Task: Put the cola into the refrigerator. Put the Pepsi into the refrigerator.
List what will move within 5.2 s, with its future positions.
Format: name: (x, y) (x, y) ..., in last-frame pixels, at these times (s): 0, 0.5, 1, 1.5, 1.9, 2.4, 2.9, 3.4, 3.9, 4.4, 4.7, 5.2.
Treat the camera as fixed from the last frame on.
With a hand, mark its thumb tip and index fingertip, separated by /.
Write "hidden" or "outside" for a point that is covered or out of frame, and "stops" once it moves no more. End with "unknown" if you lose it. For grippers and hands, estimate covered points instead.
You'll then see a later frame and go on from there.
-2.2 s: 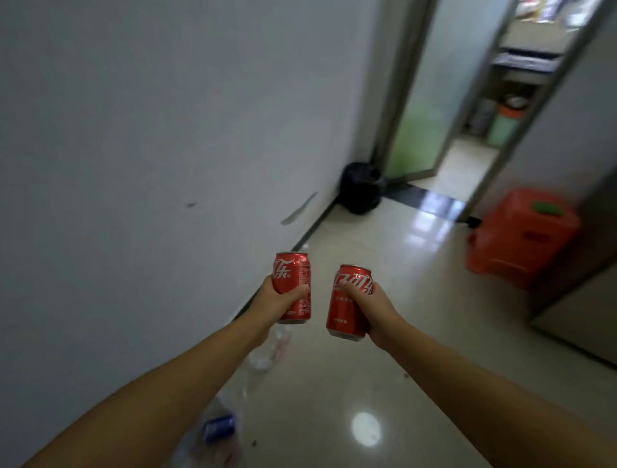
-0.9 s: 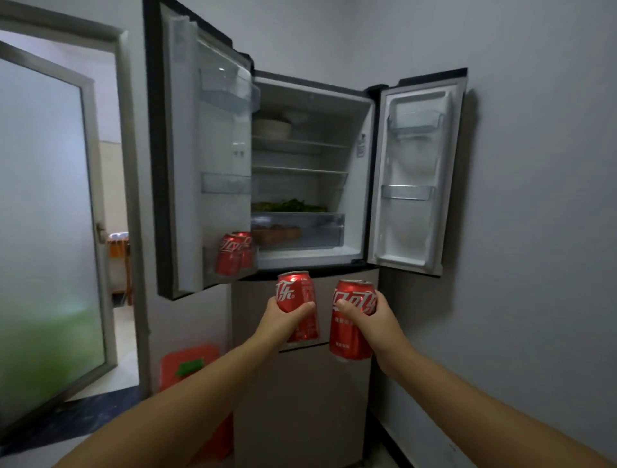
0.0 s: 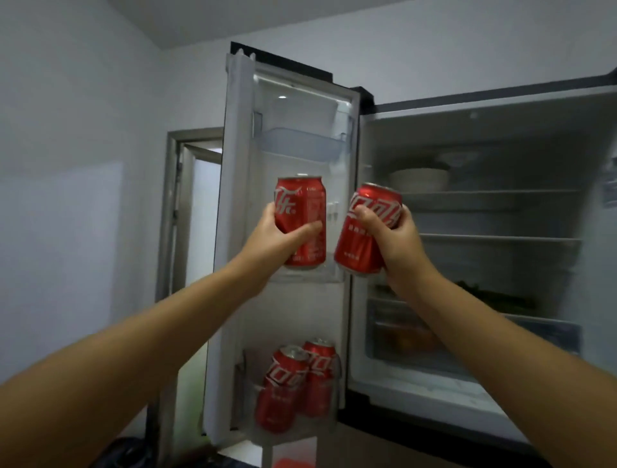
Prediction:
red Coca-Cola can: (301, 221) (286, 229) (284, 242) (285, 243) (285, 243) hidden hidden hidden hidden hidden hidden hidden
red Coca-Cola can: (367, 229) (324, 226) (324, 245) (325, 245) (325, 245) hidden hidden hidden hidden hidden hidden hidden
left hand: (318, 225)/(299, 205) (307, 233)/(282, 215) (306, 240)/(276, 217) (295, 234)/(264, 197) (230, 426)/(219, 402) unknown
right hand: (356, 212)/(373, 200) (308, 210)/(326, 202) (308, 228)/(331, 211) (330, 215)/(350, 198) (265, 419)/(257, 390) unknown

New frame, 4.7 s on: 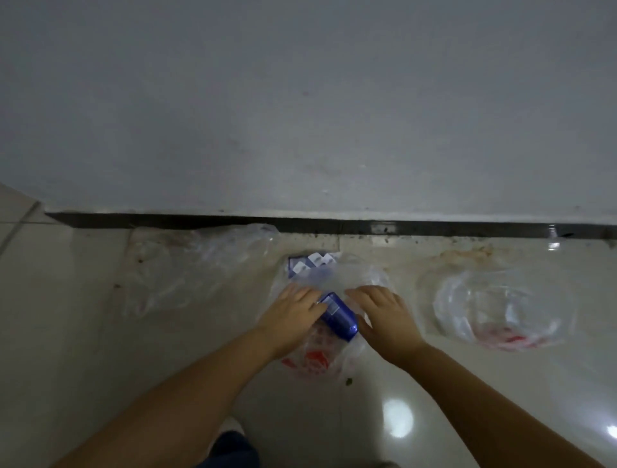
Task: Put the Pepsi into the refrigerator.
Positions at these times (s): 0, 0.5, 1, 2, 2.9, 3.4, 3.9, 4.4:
blue Pepsi can: (312, 264) (312, 264) (315, 268) (325, 273) (305, 265) (293, 261) (277, 266) (285, 297)
blue Pepsi can: (338, 317) (338, 317) (338, 317) (338, 317) (334, 304) (317, 269) (315, 274) (366, 292)
left hand: (301, 341)/(316, 318) (285, 277)/(296, 238) (313, 271)/(322, 243) (327, 286)/(331, 263) (311, 276)/(306, 254) (303, 268)/(300, 256) (286, 266)/(284, 266) (306, 296)/(301, 287)
right hand: (353, 316)/(344, 290) (348, 280)/(337, 250) (334, 274)/(325, 251) (330, 253)/(333, 264) (339, 322)/(347, 301) (310, 265)/(328, 246) (314, 271)/(316, 274) (372, 256)/(337, 283)

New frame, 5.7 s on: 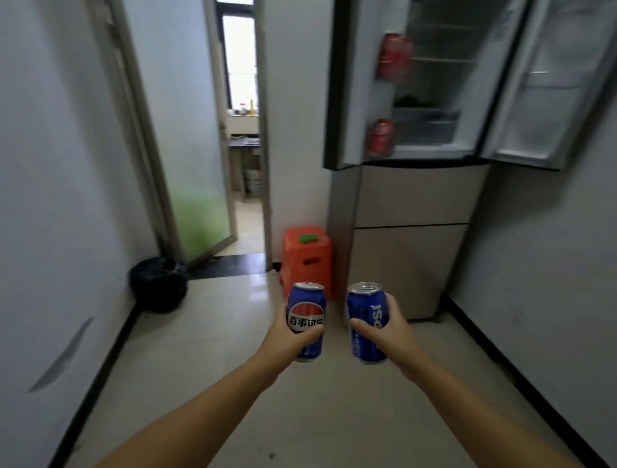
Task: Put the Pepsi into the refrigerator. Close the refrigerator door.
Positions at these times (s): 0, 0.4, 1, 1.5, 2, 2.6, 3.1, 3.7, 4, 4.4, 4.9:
blue Pepsi can: (306, 321) (421, 270) (482, 160) (519, 90) (534, 47) (535, 67) (536, 66) (536, 66) (536, 66) (536, 66) hidden
blue Pepsi can: (367, 321) (465, 280) (526, 171) (554, 93) (564, 42) (558, 65) (557, 66) (557, 66) (557, 66) hidden hidden
right refrigerator door: (550, 82) (550, 82) (550, 82) (550, 82) (550, 82) (550, 82) (550, 82) (555, 72) (549, 75) (499, 80) (482, 86)
left hand: (322, 328)/(305, 307) (433, 280)/(416, 261) (493, 168)/(484, 159) (529, 95)/(520, 87) (546, 49)/(539, 40) (552, 66)/(539, 57) (540, 69)/(528, 53) (528, 75)/(522, 71) (508, 82)/(500, 78) (482, 98)/(476, 101) (388, 138)/(384, 130)
right hand: (350, 323)/(368, 293) (449, 277)/(467, 260) (515, 169)/(539, 160) (545, 91)/(567, 78) (558, 39)/(581, 24) (551, 60)/(579, 44) (594, 52)/(606, 44) (580, 100)/(593, 98) (546, 110)/(569, 97) (478, 124)/(487, 99) (462, 132)/(462, 122)

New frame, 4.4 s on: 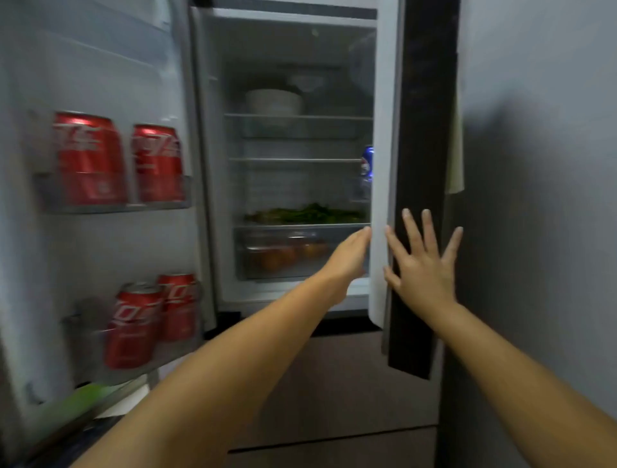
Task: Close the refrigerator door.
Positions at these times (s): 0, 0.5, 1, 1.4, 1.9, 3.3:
left refrigerator door: (101, 193) (101, 193) (101, 193) (179, 199) (257, 191) (247, 168)
right refrigerator door: (416, 188) (396, 196) (399, 194) (405, 185) (413, 184) (397, 164)
left hand: (370, 229)/(368, 230) (163, 320)/(149, 306) (166, 361)/(171, 337) (275, 354)/(282, 315) (309, 306)/(311, 271) (339, 272)/(332, 240)
right hand: (387, 270)/(391, 226) (367, 281)/(363, 262) (357, 291)/(342, 274) (371, 305)/(358, 287) (369, 297)/(363, 286) (332, 286)/(326, 247)

